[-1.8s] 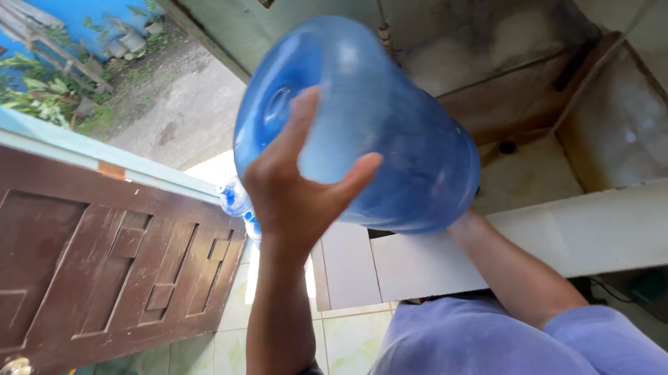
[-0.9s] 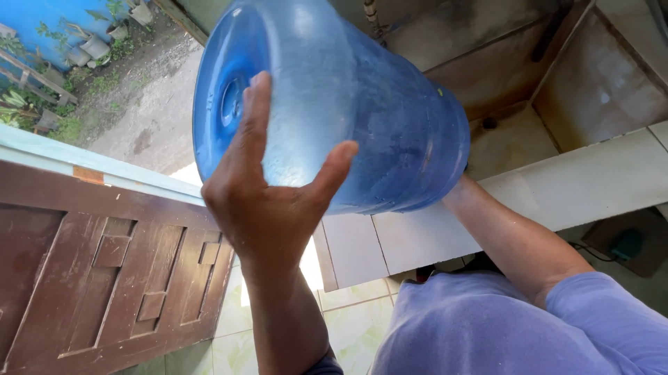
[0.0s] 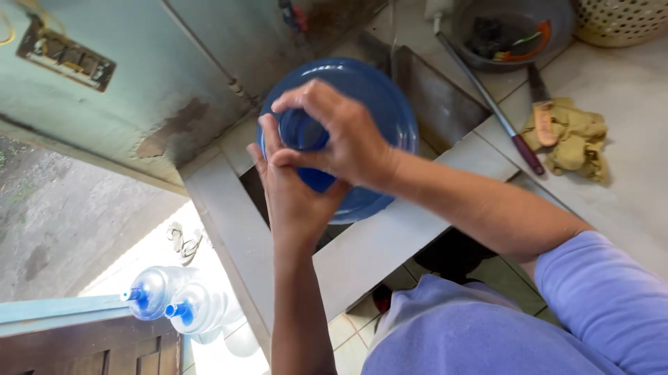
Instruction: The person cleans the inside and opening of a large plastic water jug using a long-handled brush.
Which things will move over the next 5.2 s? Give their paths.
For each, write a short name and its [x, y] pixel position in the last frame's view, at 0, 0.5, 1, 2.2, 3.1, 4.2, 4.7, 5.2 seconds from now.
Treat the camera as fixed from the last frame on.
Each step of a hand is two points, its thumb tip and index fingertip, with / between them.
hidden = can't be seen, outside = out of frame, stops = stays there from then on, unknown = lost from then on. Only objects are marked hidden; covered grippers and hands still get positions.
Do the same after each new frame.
large blue plastic water jug: [339, 141] [372, 118] [428, 113] [390, 186] [452, 193] [455, 122] [449, 122] [490, 132]
long metal brush with white head and red grip: [485, 94] [490, 67] [489, 86] [542, 77] [589, 207] outside outside outside
left hand: [353, 175]/[270, 111] [399, 116]/[370, 106] [453, 169]/[411, 139] [431, 318]/[406, 272] [535, 270]/[530, 242] [548, 194]/[574, 182] [546, 230]/[563, 227] [581, 242]/[593, 236]
right hand: [277, 160]/[284, 98] [479, 137]/[488, 120] [505, 151]/[506, 121] [539, 135]/[550, 114] [613, 302]/[590, 268] outside outside outside

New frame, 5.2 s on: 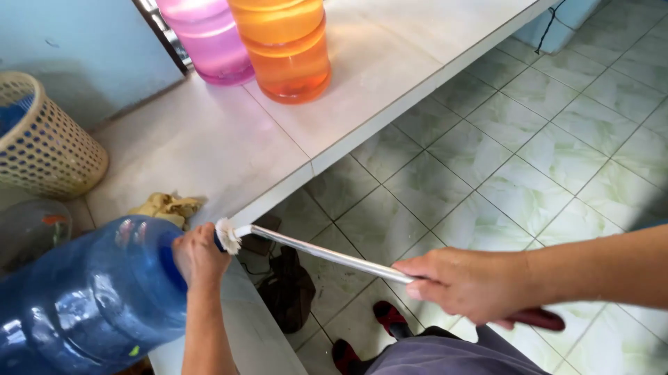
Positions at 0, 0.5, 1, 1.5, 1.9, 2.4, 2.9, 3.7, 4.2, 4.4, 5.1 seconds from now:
large blue plastic water jug: [89, 307] [108, 283] [103, 307] [149, 263] [136, 299] [111, 296] [136, 292] [147, 285] [154, 273] [138, 287] [135, 285]
long metal brush with white head and red grip: [360, 265] [358, 256] [288, 260] [291, 242] [217, 279] [206, 274] [254, 269] [316, 271] [312, 271] [226, 271] [254, 266]
left hand: [225, 243]/[219, 236] [230, 245]/[220, 239] [241, 256]/[231, 242] [268, 250]/[271, 245] [263, 264]/[258, 256] [247, 265]/[242, 252] [267, 275]/[263, 272] [276, 276]/[272, 274] [282, 277]/[278, 270] [269, 273]/[263, 256] [270, 278]/[266, 278]
right hand: [418, 288]/[396, 273] [416, 272]/[409, 264] [380, 266]/[364, 248] [352, 228]/[354, 221] [317, 267]/[315, 253] [316, 269]/[316, 257] [346, 277]/[359, 270] [362, 282]/[372, 276] [337, 285]/[345, 276] [327, 287]/[336, 275] [349, 280]/[362, 273]

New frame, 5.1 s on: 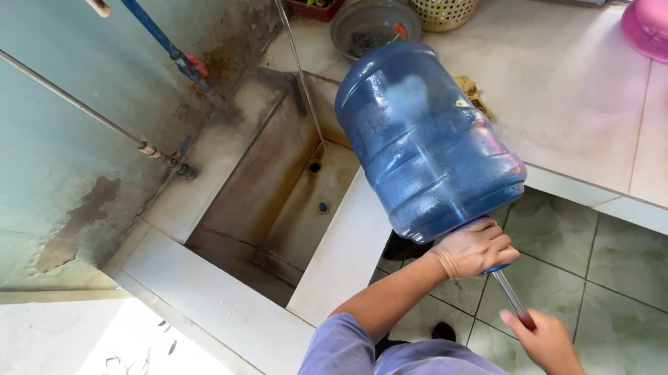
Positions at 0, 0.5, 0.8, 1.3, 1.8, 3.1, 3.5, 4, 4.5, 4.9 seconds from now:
large blue plastic water jug: [430, 144] [431, 141] [446, 147] [445, 150] [440, 144] [419, 129] [422, 135] [432, 137] [436, 138] [439, 137]
long metal brush with white head and red grip: [462, 215] [447, 186] [471, 217] [461, 210] [504, 279] [474, 198] [458, 188] [451, 183] [450, 182] [474, 202]
left hand: [502, 256]/[501, 253] [504, 259]/[504, 256] [510, 263]/[509, 262] [507, 268]/[510, 264] [508, 258]/[512, 256] [501, 234]/[509, 231] [501, 238]/[508, 235] [499, 256]/[511, 249] [506, 260]/[514, 253] [509, 259]/[516, 257]
right hand: [511, 324]/[525, 335] [496, 300]/[509, 310] [503, 330]/[514, 341] [498, 313]/[510, 326] [529, 354]/[539, 368] [544, 308]/[559, 325] [522, 272]/[544, 289] [509, 262]/[524, 269] [502, 275]/[519, 282] [518, 312]/[529, 320]

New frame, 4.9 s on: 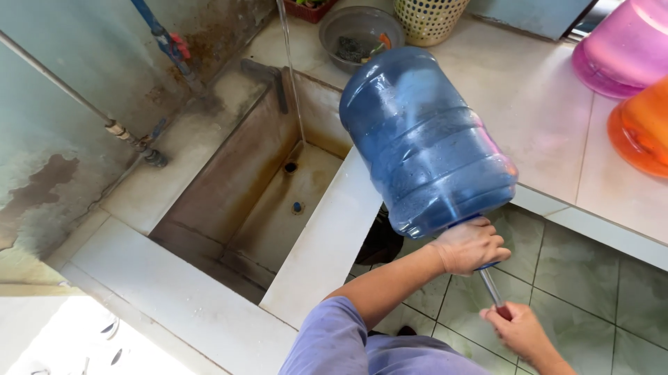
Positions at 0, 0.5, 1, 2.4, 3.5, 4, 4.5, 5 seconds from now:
large blue plastic water jug: [428, 144] [423, 148] [419, 133] [392, 132] [400, 135] [401, 131] [397, 135] [399, 144]
long metal brush with white head and red grip: [452, 208] [448, 215] [478, 245] [460, 239] [434, 197] [446, 205] [462, 249] [422, 186]
left hand: [486, 261]/[493, 260] [487, 258]/[490, 257] [483, 236]/[483, 235] [469, 229]/[471, 226] [477, 240]/[476, 239] [476, 238]/[474, 238] [471, 236]/[471, 236] [480, 245]/[483, 242]
right hand: [487, 314]/[496, 321] [503, 314]/[514, 322] [524, 315]/[535, 321] [490, 318]/[508, 339] [478, 287]/[496, 305] [480, 313]/[493, 327] [483, 330]/[495, 337] [479, 257]/[491, 256]

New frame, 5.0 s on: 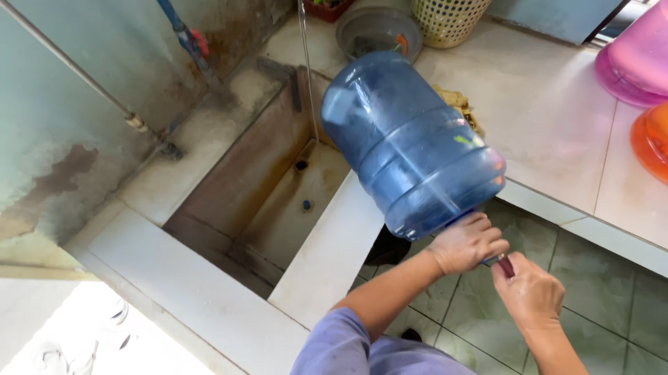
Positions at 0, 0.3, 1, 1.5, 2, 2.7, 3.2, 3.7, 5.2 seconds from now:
large blue plastic water jug: [412, 146] [411, 139] [414, 136] [414, 136] [404, 134] [405, 136] [402, 135] [404, 135] [511, 101]
long metal brush with white head and red grip: [433, 190] [431, 177] [439, 196] [431, 204] [462, 250] [459, 247] [437, 205] [430, 199] [492, 186]
left hand: [491, 252]/[493, 249] [489, 249]/[489, 245] [476, 245]/[494, 239] [472, 245]/[476, 243] [475, 239]/[475, 239] [477, 238]/[474, 237] [473, 237]/[473, 236] [470, 239]/[470, 237] [524, 240]/[538, 234]
right hand: [488, 264]/[500, 264] [473, 267]/[479, 270] [461, 287]/[472, 295] [479, 300]/[493, 314] [488, 331]/[504, 350] [472, 311]/[490, 333] [468, 301]/[483, 323] [469, 290]/[484, 309] [489, 307]/[498, 326]

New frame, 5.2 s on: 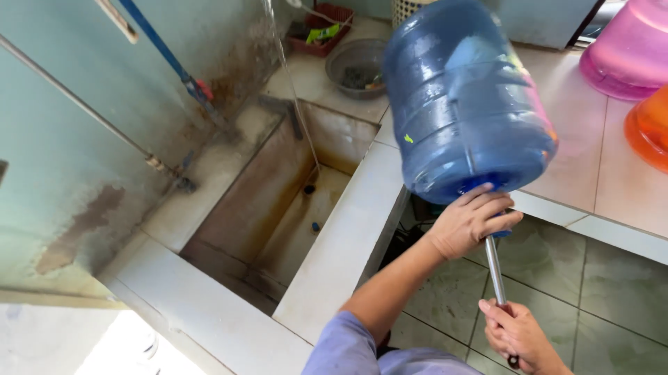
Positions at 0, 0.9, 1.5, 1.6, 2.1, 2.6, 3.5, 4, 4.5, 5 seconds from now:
large blue plastic water jug: [470, 104] [505, 129] [529, 160] [530, 158] [532, 160] [538, 156] [529, 154] [537, 156] [524, 160] [529, 161]
long metal brush with white head and red grip: [476, 185] [503, 212] [518, 287] [526, 236] [525, 223] [526, 210] [525, 284] [532, 280] stops
left hand: [502, 232]/[513, 224] [547, 235]/[541, 238] [554, 252]/[554, 258] [555, 253]/[557, 262] [553, 254]/[550, 259] [543, 251]/[541, 255] [559, 235]/[553, 242] [555, 242]/[559, 251] [569, 248]/[560, 249] [575, 252]/[564, 252]
right hand: [486, 305]/[498, 324] [517, 328]/[528, 344] outside [524, 359]/[533, 367] [521, 339]/[529, 347] [513, 325]/[511, 330] outside outside outside [546, 359]/outside

